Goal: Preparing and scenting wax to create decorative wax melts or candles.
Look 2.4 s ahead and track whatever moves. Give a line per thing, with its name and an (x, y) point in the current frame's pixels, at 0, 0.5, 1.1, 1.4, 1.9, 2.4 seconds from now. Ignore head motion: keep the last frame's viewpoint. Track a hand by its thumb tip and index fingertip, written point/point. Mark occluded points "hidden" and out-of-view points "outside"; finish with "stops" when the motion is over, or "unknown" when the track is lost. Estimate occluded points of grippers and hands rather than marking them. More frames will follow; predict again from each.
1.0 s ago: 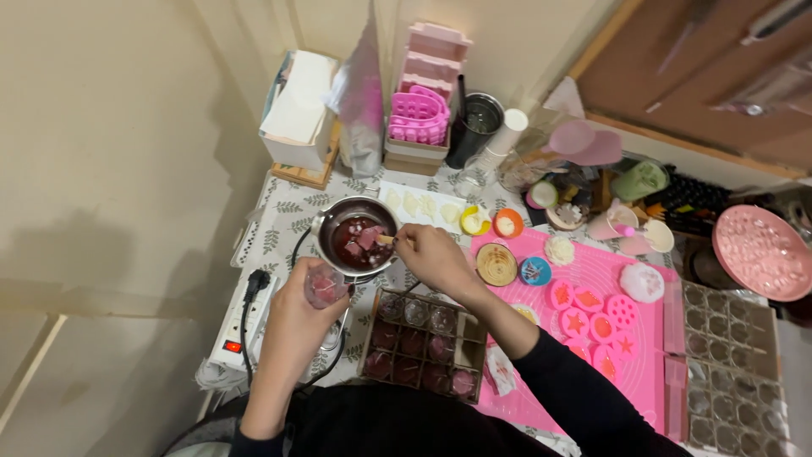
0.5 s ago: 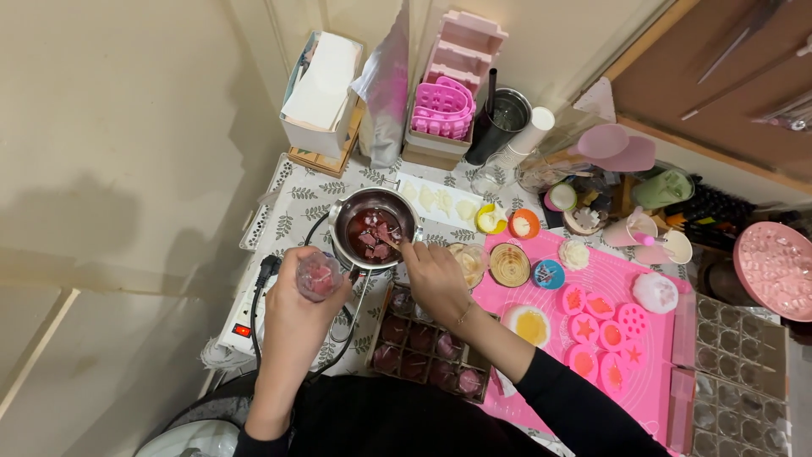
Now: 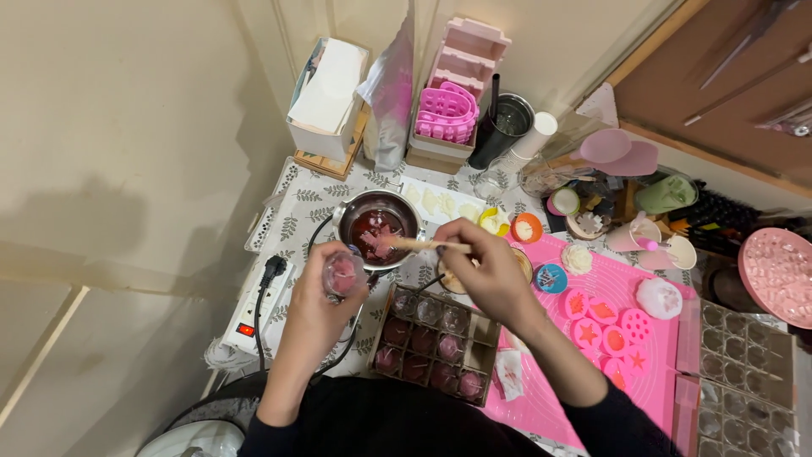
small clear cup with pink wax: (343, 273) (366, 282) (368, 255) (371, 251) (373, 251) (377, 264)
wooden stir stick: (425, 245) (385, 275) (382, 260) (391, 254) (386, 252) (399, 251)
left hand: (365, 284)/(345, 252) (390, 296)/(373, 261) (396, 269)/(376, 236) (393, 260)/(370, 228) (397, 251)/(364, 238) (399, 264)/(374, 242)
right hand: (447, 252)/(438, 246) (403, 307)/(400, 292) (409, 294)/(399, 271) (413, 284)/(407, 263) (397, 283)/(408, 276) (419, 255)/(414, 243)

